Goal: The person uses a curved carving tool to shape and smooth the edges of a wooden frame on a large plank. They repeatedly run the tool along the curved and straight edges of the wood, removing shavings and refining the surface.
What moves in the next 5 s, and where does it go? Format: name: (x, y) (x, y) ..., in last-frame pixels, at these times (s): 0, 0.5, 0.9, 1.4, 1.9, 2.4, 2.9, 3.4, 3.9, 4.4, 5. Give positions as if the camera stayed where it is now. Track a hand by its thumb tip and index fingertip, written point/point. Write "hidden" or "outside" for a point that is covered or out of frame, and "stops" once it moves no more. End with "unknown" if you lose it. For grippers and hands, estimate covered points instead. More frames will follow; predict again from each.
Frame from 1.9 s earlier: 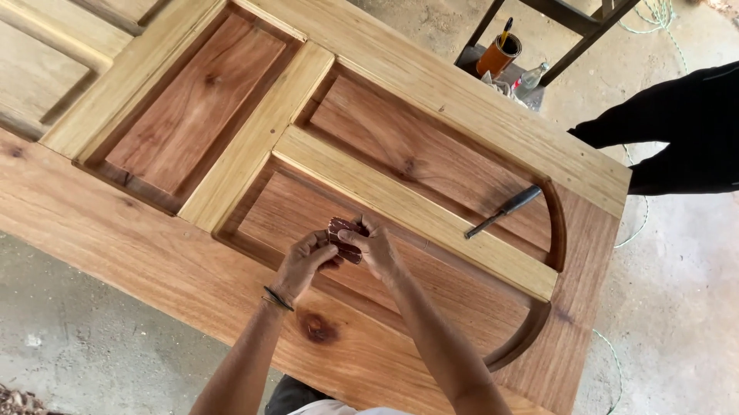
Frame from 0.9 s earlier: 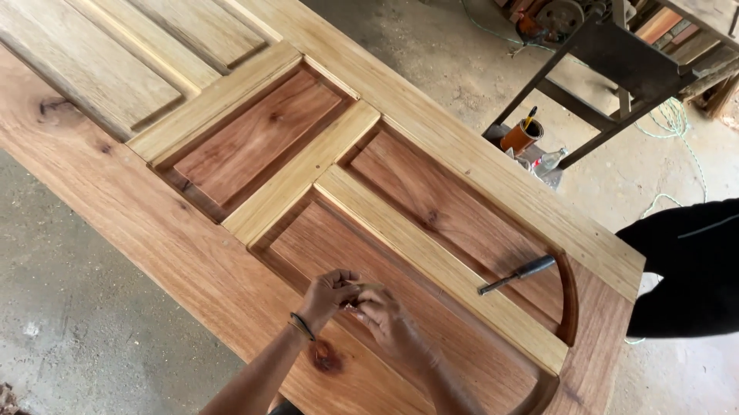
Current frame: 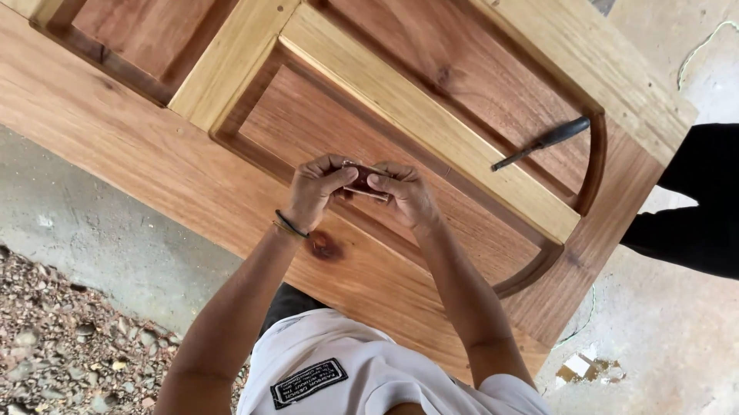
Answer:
small folded reddish-brown sandpaper: (365, 180) (365, 183) (434, 151) (519, 187) (468, 189) (406, 149) (362, 127) (394, 141) (317, 85) stops
left hand: (357, 169)/(357, 165) (359, 185)/(352, 176) (400, 176)/(396, 164) (444, 172)/(443, 171) (233, 133)/(230, 136) (244, 148)/(185, 137) (240, 153)/(181, 139) (238, 147)/(181, 133) stops
right hand: (365, 180)/(364, 175) (375, 173)/(373, 174) (436, 153)/(437, 149) (525, 190)/(527, 181) (475, 202)/(466, 190) (417, 161)/(405, 153) (374, 134)/(361, 127) (404, 156)/(391, 141) (330, 99)/(314, 84) (343, 104)/(323, 84) (330, 106)/(323, 94)

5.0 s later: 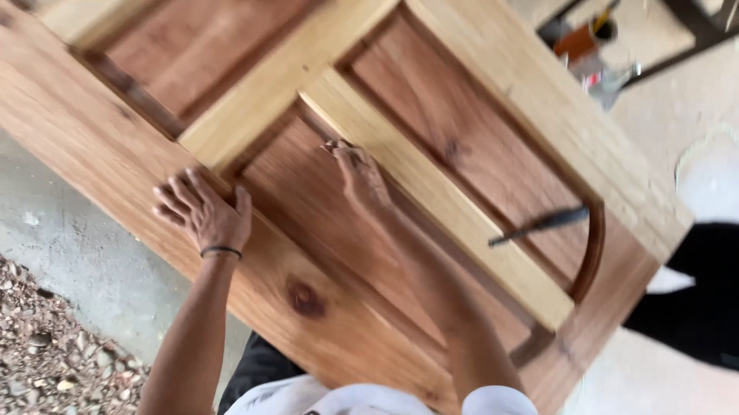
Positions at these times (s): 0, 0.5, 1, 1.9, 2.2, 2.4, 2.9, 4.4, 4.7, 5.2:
small folded reddish-brown sandpaper: (333, 148) (419, 233) (343, 152) (417, 225) (458, 273) (392, 207) (456, 263) (483, 284) (404, 216) (448, 255)
right hand: (338, 166)/(334, 153) (428, 248)/(422, 235) (359, 172)/(339, 149) (434, 241)/(417, 221) (468, 287)/(462, 272) (409, 237)/(399, 211) (462, 277)/(457, 263) (487, 296)/(480, 279) (414, 216)/(405, 216) (452, 271)/(446, 255)

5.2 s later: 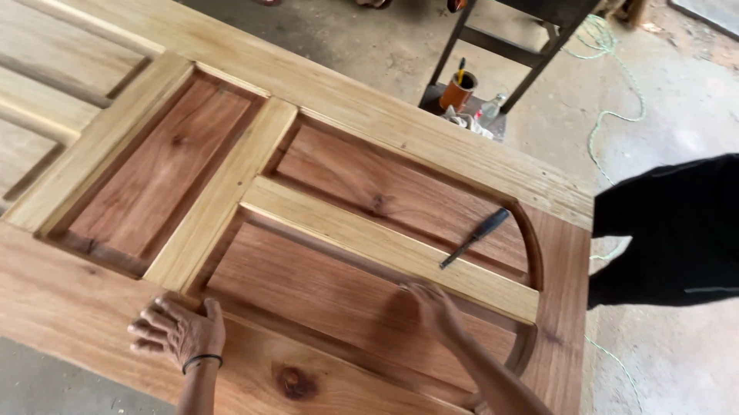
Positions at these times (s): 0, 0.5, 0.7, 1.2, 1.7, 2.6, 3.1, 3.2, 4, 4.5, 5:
small folded reddish-brown sandpaper: (408, 287) (346, 264) (402, 285) (294, 237) (430, 295) (426, 283) (461, 301) (461, 301) (430, 288) (441, 295) (255, 214)
left hand: (211, 303)/(156, 302) (210, 301)/(151, 305) (208, 303)/(151, 305) (212, 300)/(154, 301) (215, 300)/(158, 301) (212, 300)/(169, 301) (215, 300)/(171, 297) (213, 300)/(170, 297) (215, 301)/(166, 297) stops
right hand: (417, 299)/(406, 287) (353, 272)/(343, 264) (399, 289)/(390, 281) (299, 253)/(293, 249) (430, 301)/(423, 292) (433, 288)/(424, 285) (467, 305)/(460, 303) (463, 309)/(461, 305) (434, 290)/(424, 284) (441, 297)/(436, 295) (256, 223)/(259, 222)

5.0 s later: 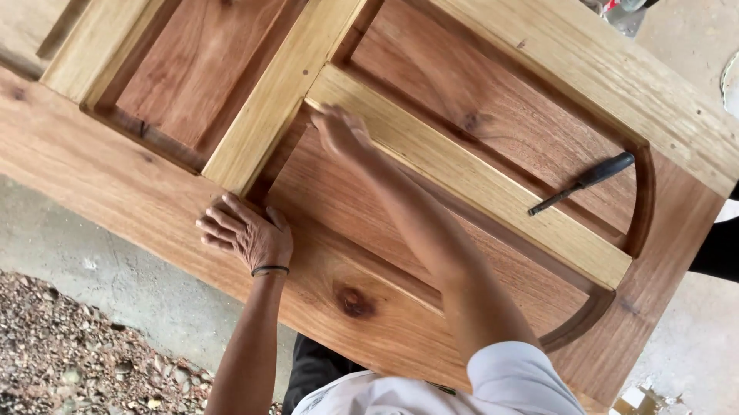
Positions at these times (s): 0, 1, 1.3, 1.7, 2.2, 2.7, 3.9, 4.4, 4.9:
small folded reddish-brown sandpaper: (318, 115) (456, 208) (416, 181) (570, 271) (560, 267) (542, 251) (387, 152) (300, 90) (311, 103)
left hand: (271, 211)/(223, 197) (266, 206)/(220, 193) (272, 208)/(232, 195) (276, 210)/(235, 196) (451, 211)/(445, 181) (471, 238)/(473, 218) (263, 159)/(236, 127) (251, 146)/(228, 121) (249, 146)/(227, 120)
right hand: (319, 127)/(320, 125) (464, 217)/(453, 207) (422, 184)/(414, 183) (570, 268)/(552, 262) (565, 271)/(552, 262) (538, 254)/(540, 253) (383, 153)/(383, 151) (303, 101)/(307, 95) (314, 108)/(315, 101)

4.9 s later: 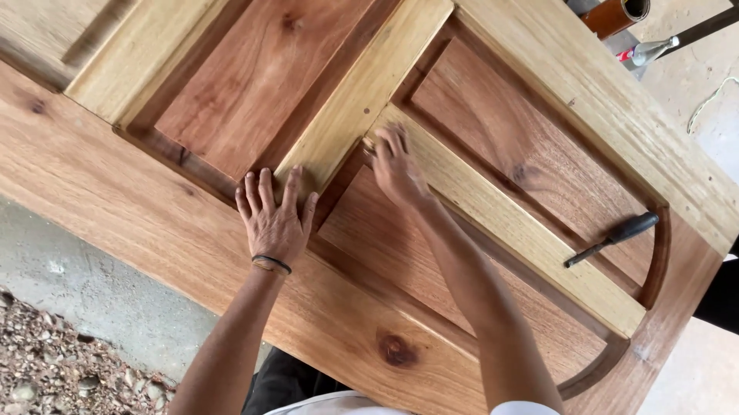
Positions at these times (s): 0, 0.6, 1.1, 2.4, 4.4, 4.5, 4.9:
small folded reddish-brown sandpaper: (371, 146) (370, 144) (381, 155) (501, 240) (517, 251) (548, 280) (507, 246)
left hand: (318, 196)/(295, 166) (312, 204)/(292, 173) (311, 205)/(291, 176) (325, 195)/(308, 170) (490, 175)/(496, 162) (443, 175)/(445, 154) (428, 234)/(390, 207)
right hand: (373, 151)/(376, 146) (370, 154)/(376, 155) (376, 159)/(384, 161) (490, 236)/(494, 234) (526, 263)/(523, 253) (563, 285)/(557, 267) (507, 251)/(510, 236)

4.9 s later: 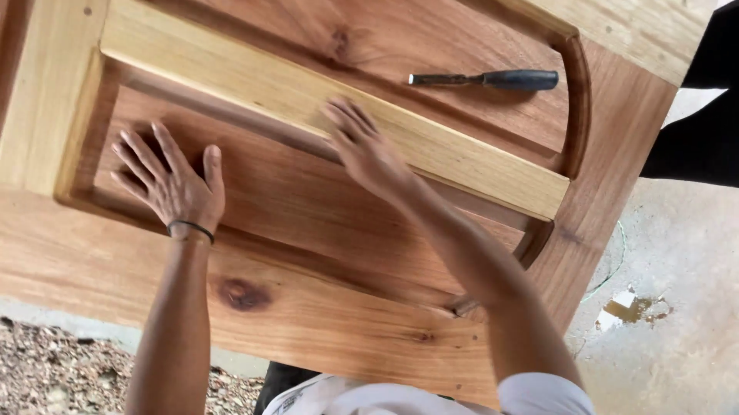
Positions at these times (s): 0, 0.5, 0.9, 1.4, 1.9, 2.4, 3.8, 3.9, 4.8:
small folded reddish-brown sandpaper: (331, 136) (514, 207) (478, 198) (526, 214) (516, 212) (350, 154) hidden hidden hidden
left hand: (212, 145)/(151, 123) (222, 140)/(167, 121) (216, 141)/(158, 124) (214, 146)/(153, 124) (219, 152)/(161, 130) (185, 167)/(138, 133) (146, 159)/(98, 130) (145, 157)/(98, 131) (433, 199)/(390, 162)
right hand: (335, 142)/(330, 122) (512, 203)/(509, 205) (476, 195)/(469, 174) (525, 216)/(519, 217) (515, 215)/(512, 217) (342, 153)/(345, 144) (207, 49)/(170, 34) (259, 105)/(245, 72) (489, 196)/(484, 187)

